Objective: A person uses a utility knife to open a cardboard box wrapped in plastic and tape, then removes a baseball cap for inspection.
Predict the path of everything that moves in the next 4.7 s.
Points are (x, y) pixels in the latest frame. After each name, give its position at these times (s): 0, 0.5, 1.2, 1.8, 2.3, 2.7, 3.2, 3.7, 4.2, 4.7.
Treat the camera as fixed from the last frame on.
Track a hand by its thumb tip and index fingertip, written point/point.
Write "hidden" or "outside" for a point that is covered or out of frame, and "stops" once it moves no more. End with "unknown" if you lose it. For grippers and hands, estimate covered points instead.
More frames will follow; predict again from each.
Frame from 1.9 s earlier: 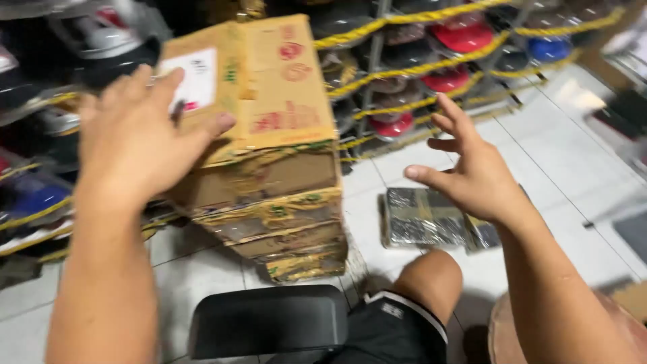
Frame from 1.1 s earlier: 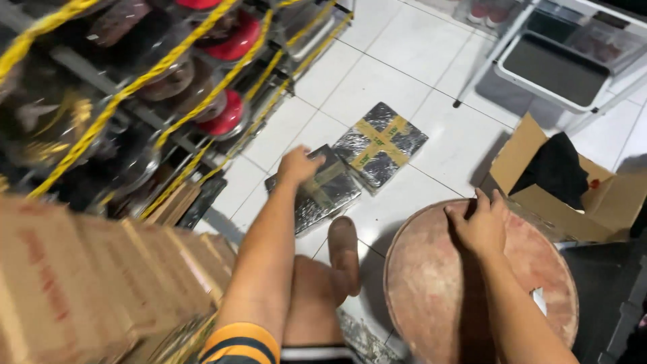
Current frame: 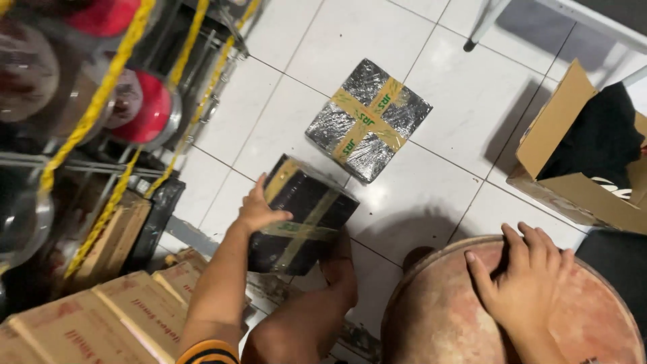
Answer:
large box wrapped in black plastic and tape: (300, 216) (290, 209) outside outside outside (450, 331) (458, 345) outside outside (476, 359)
silver utility knife: outside outside outside outside outside outside (620, 322) (624, 331) (639, 358) outside
left hand: (291, 217)/(265, 174) (272, 256)/(190, 161) outside/(397, 269) outside outside (423, 306)/(373, 267) outside/(613, 335) outside/(594, 308) outside/(581, 292) (593, 347)/(487, 259)
right hand: (470, 259)/(505, 229) (502, 281)/(556, 246) outside outside outside outside/(614, 357) (622, 325)/(609, 296) (634, 342)/(634, 300) outside/(643, 329) outside

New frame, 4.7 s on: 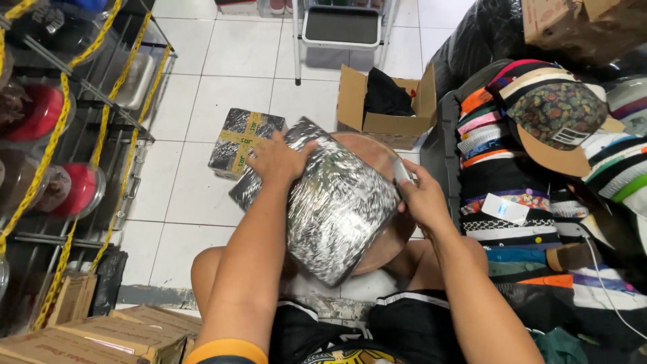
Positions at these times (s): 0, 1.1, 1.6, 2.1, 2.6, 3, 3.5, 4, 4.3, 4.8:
silver utility knife: (402, 174) (396, 197) (397, 236) (424, 204) (392, 192) (392, 187) (399, 195) (385, 247) (397, 267) (392, 202)
left hand: (317, 137)/(278, 135) (365, 180)/(355, 154) (363, 178)/(352, 152) (372, 192)/(389, 189) (371, 189)/(370, 191) (386, 221)/(367, 200) (361, 217)/(354, 212) (361, 201)/(352, 204) (358, 191)/(347, 202) (367, 271)/(369, 231)
right hand: (404, 182)/(403, 164) (400, 200)/(395, 183) (403, 245)/(394, 225) (408, 205)/(421, 194) (376, 194)/(384, 187) (377, 198)/(385, 186) (396, 205)/(403, 184) (387, 253)/(384, 238) (401, 278)/(393, 262) (367, 213)/(393, 197)

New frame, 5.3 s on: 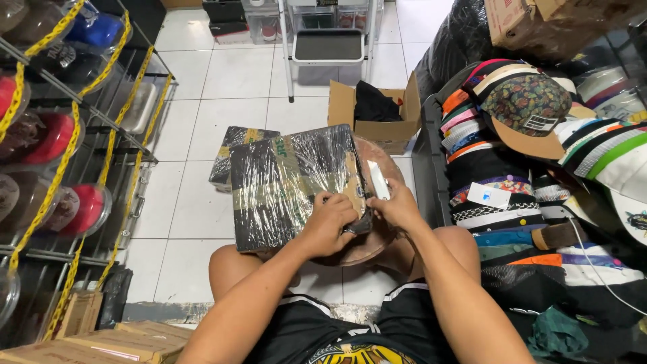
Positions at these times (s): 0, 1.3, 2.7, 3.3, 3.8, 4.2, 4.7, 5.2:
large box wrapped in black plastic and tape: (298, 189) (296, 198) (309, 213) stops
silver utility knife: (379, 182) (375, 143) (380, 176) (370, 170) (379, 162) (370, 177) (378, 149) (380, 145)
left hand: (356, 239)/(351, 225) (342, 225)/(346, 211) (360, 170)/(352, 169) (356, 168)/(349, 168) (353, 163)/(347, 165) (351, 157)/(345, 164) (351, 162)/(345, 158) (349, 158)/(342, 165)
right hand: (371, 200)/(380, 185) (342, 171)/(365, 147) (382, 182)/(386, 171) (374, 178)/(380, 172) (378, 166)/(383, 157) (370, 184)/(383, 188) (352, 175)/(383, 159) (367, 165)/(383, 154)

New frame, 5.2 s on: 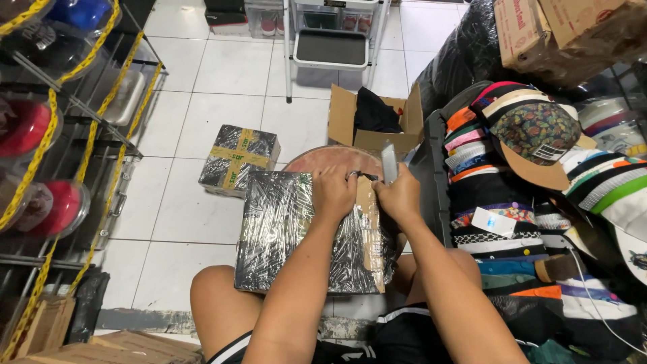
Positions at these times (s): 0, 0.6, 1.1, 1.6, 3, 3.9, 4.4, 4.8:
large box wrapped in black plastic and tape: (312, 232) (310, 235) (312, 231) (314, 217) (279, 205) stops
silver utility knife: (389, 164) (385, 179) (384, 181) (401, 189) (402, 170) (370, 189) (401, 191) (363, 183)
left hand: (356, 176)/(348, 182) (339, 181)/(342, 179) (353, 296)/(381, 271) (365, 268)/(368, 256) (336, 169)/(333, 168) (338, 158)/(336, 163) (349, 152)/(334, 168) (345, 152)/(333, 173)
right hand: (374, 185)/(390, 173) (376, 191)/(391, 172) (375, 183)/(389, 166) (377, 199)/(388, 192) (399, 188)/(395, 170) (380, 202)/(373, 183) (406, 210)/(401, 187) (374, 195)/(368, 176)

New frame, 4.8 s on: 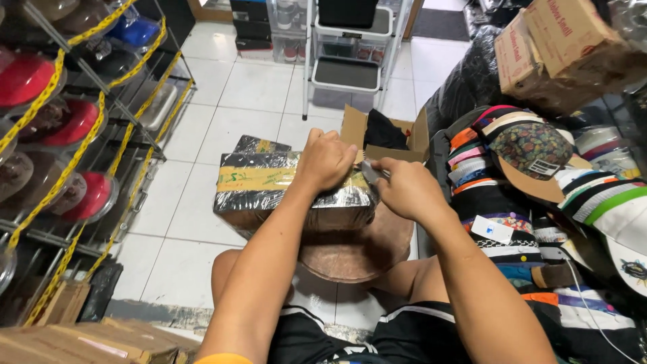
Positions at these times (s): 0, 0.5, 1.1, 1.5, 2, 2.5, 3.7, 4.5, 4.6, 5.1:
large box wrapped in black plastic and tape: (294, 192) (295, 191) (296, 193) (295, 193) (296, 192) (294, 192) (360, 153) (327, 155) (329, 168) (339, 174)
silver utility knife: (371, 173) (392, 192) (378, 196) (401, 156) (380, 164) (386, 195) (470, 150) (404, 146) (412, 152) (431, 135)
left hand: (356, 148)/(345, 168) (348, 137)/(335, 162) (338, 129)/(324, 159) (358, 157)/(346, 161) (351, 219)/(341, 192) (354, 214)/(340, 192) (325, 174)/(316, 175) (278, 181)/(273, 139) (273, 181)/(270, 150) (346, 201)/(351, 172)
right hand: (380, 182)/(376, 168) (401, 203)/(394, 188) (391, 211)/(383, 196) (377, 177)/(398, 161) (357, 179)/(371, 170) (359, 218)/(366, 203) (440, 150)/(443, 155) (380, 168)/(389, 161) (383, 168)/(394, 164) (398, 158)/(408, 144)

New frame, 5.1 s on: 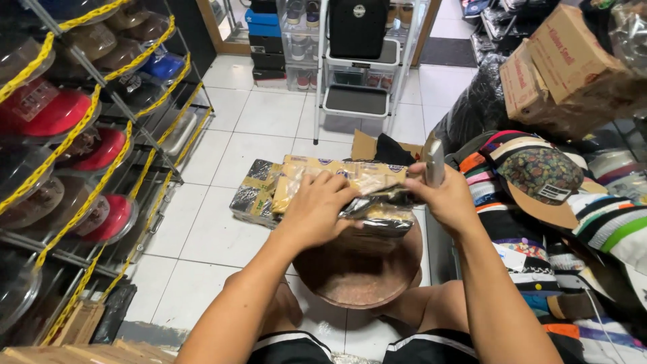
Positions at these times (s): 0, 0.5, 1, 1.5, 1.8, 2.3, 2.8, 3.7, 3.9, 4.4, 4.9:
large box wrapped in black plastic and tape: (346, 199) (341, 212) (347, 204) (344, 205) (343, 205) (348, 204) (342, 202) (340, 206) (337, 206) (342, 203) (369, 252)
silver utility knife: (434, 162) (425, 188) (392, 212) (378, 191) (359, 186) (359, 191) (369, 191) (376, 175) (368, 174) (376, 178) (432, 154)
left hand: (352, 225)/(357, 197) (328, 202)/(336, 192) (310, 185)/(312, 156) (337, 177)/(322, 178) (331, 166)/(320, 170) (310, 172)/(312, 173) (305, 199)/(300, 190) (318, 260)/(308, 265) (313, 273)/(306, 277) (339, 271)/(341, 267) (357, 188)/(361, 180)
right hand: (403, 184)/(412, 170) (397, 204)/(404, 191) (367, 233)/(384, 229) (362, 209)/(370, 199) (359, 196)/(362, 175) (358, 201)/(359, 179) (364, 206)/(374, 178) (368, 200)/(368, 175) (363, 198)/(361, 176) (369, 194)/(383, 166) (432, 174)/(446, 140)

